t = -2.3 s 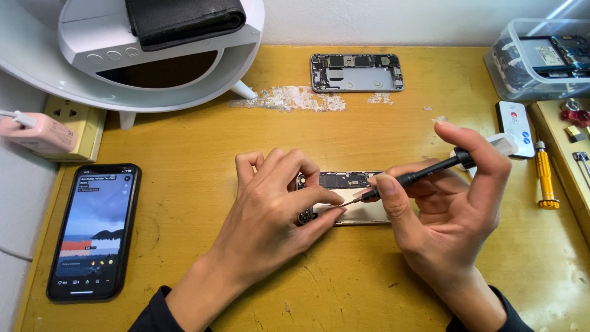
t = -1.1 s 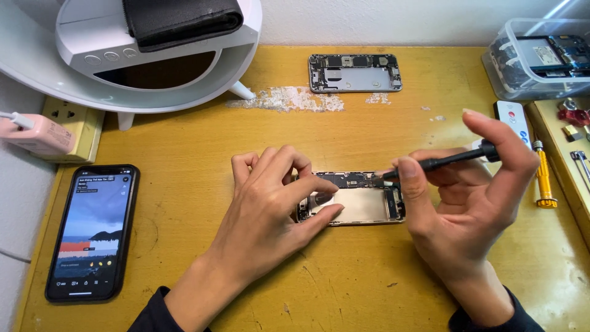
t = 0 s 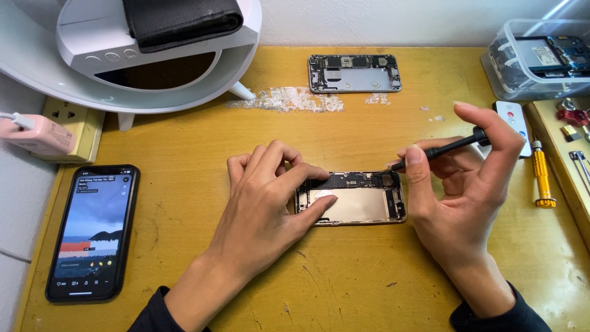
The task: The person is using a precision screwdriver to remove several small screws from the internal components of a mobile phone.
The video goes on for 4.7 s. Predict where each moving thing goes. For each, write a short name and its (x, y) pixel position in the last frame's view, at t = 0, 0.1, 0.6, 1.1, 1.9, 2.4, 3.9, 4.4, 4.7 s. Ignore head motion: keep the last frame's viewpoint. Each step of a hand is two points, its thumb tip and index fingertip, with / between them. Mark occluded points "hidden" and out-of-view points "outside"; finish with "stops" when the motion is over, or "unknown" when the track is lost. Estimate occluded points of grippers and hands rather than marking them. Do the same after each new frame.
black precision screwdriver: (435, 152) (436, 152) (446, 143) (441, 142) (424, 137) (419, 138) (429, 156) (426, 159) (425, 160)
left hand: (334, 202)/(326, 181) (334, 204)/(327, 181) (375, 228)/(374, 181) (369, 222)/(381, 176) (373, 229)/(397, 188) (378, 228)/(399, 188) (361, 195)/(353, 183) stops
right hand: (411, 147)/(460, 111) (413, 149)/(460, 113) (438, 133)/(484, 104) (438, 131)/(475, 103) (424, 127)/(457, 99) (420, 128)/(447, 100) (413, 147)/(470, 108) (406, 154)/(460, 114) (405, 153)/(460, 115)

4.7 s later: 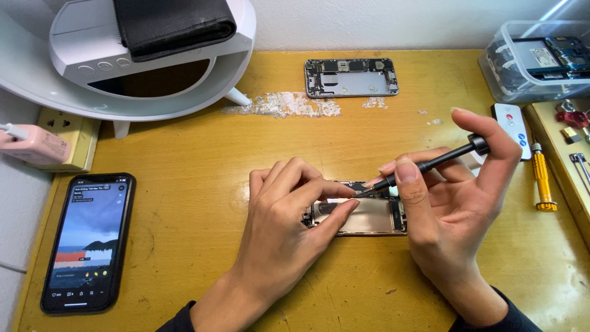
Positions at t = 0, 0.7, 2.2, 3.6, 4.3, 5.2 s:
black precision screwdriver: (422, 167) (426, 170) (424, 170) (433, 166) (418, 168) (372, 122)
left hand: (355, 202)/(351, 195) (353, 204)/(350, 195) (356, 205)/(351, 198) (353, 211)/(345, 183) (350, 199)/(347, 186) (336, 194)/(332, 178)
right hand: (401, 161)/(457, 122) (404, 164)/(462, 126) (402, 165)/(458, 127) (413, 161)/(452, 131) (396, 170)/(423, 139) (343, 129)/(386, 98)

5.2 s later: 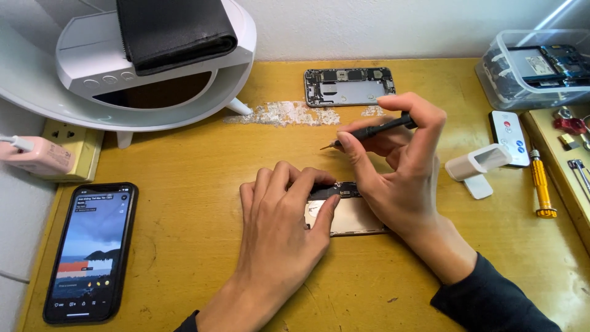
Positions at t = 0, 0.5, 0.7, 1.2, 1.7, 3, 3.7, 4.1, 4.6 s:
black precision screwdriver: (371, 132) (360, 135) (363, 134) (400, 161) (400, 162) (405, 165) (422, 176) (408, 175) (405, 169)
right hand: (342, 138)/(384, 109) (333, 145)/(367, 114) (335, 144)/(375, 116) (372, 161)/(427, 129) (372, 161)/(426, 130) (375, 163)/(431, 131) (390, 177)/(440, 143) (384, 179)/(408, 146) (383, 176)/(406, 133)

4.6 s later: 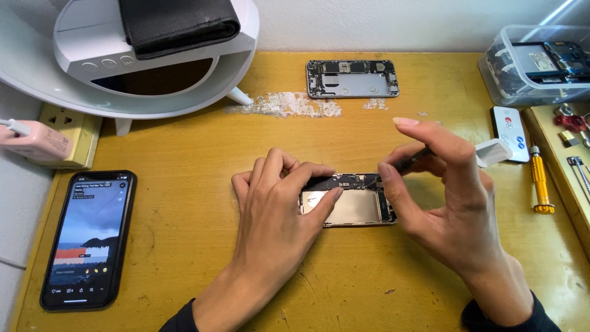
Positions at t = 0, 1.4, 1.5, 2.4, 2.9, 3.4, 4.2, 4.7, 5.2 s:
black precision screwdriver: (407, 161) (396, 169) (396, 168) (409, 166) (395, 169) (390, 172) (452, 169) (393, 143) (393, 136)
opened gold phone chassis: (346, 200) (346, 200) (346, 200) (346, 200) (346, 200) (346, 200) (346, 200) (336, 198) (341, 181)
opened silver phone chassis: (352, 79) (352, 79) (352, 79) (352, 79) (352, 79) (352, 79) (352, 79) (352, 79) (354, 65)
left hand: (339, 193)/(334, 174) (340, 192)/(332, 174) (338, 193)/(333, 174) (339, 191)/(331, 173) (339, 192)/(333, 172) (339, 192)/(332, 173) (337, 192)/(332, 173) (332, 118)/(327, 99) (300, 73)/(326, 68)
right hand: (385, 168)/(410, 124) (370, 171)/(384, 139) (369, 170)/(387, 137) (386, 160)/(396, 133) (401, 155)/(398, 119) (392, 148)/(396, 129) (475, 133)/(482, 99) (342, 228)/(359, 173) (341, 214)/(362, 164)

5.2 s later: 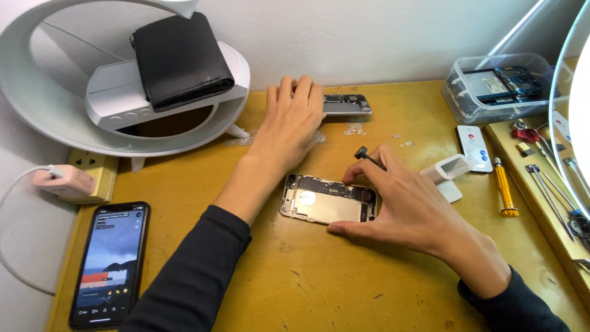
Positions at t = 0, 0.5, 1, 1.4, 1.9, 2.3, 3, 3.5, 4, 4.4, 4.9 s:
black precision screwdriver: (371, 160) (382, 144) (394, 127) (405, 111) (407, 154) (416, 169) (406, 174) (395, 185) stops
opened gold phone chassis: (330, 201) (348, 153) (347, 108) stops
opened silver phone chassis: (332, 105) (338, 135) (337, 196) (332, 206) (336, 210) (333, 203) (331, 201) stops
left hand: (290, 113)/(311, 107) (315, 154)/(311, 155) (325, 209)/(320, 204) (324, 231)/(314, 227) (361, 236)/(330, 183) (373, 228)/(353, 184) (370, 227)/(351, 184) (370, 225)/(350, 185) stops
right hand: (333, 230)/(348, 184) (345, 158)/(340, 144) (354, 123)/(354, 123) (390, 135)/(385, 99) (387, 153)/(452, 109) (391, 168)/(441, 131) (383, 175)/(419, 141) (368, 183)/(406, 159) (372, 181)/(404, 161) (382, 181)/(398, 155) (375, 176)/(399, 158)

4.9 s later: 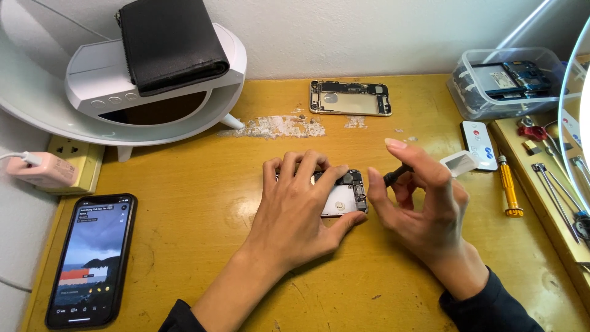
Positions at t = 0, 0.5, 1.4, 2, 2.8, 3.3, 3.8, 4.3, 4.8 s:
black precision screwdriver: (392, 177) (388, 182) (390, 181) (408, 166) (412, 151) (423, 154) (410, 169) (406, 168) (386, 166)
left hand: (363, 220)/(346, 175) (362, 220)/(347, 174) (363, 219)/(346, 175) (363, 221)/(346, 173) (383, 218)/(363, 154) (372, 214)/(358, 155) (371, 216)/(349, 167) (371, 216)/(347, 171) (368, 214)/(344, 175)
right hand: (373, 170)/(401, 151) (363, 179)/(399, 153) (366, 179)/(399, 150) (387, 161)/(429, 131) (387, 149)/(429, 142) (397, 147)/(458, 123) (384, 158)/(423, 137) (378, 159)/(417, 138) (362, 160)/(387, 140)

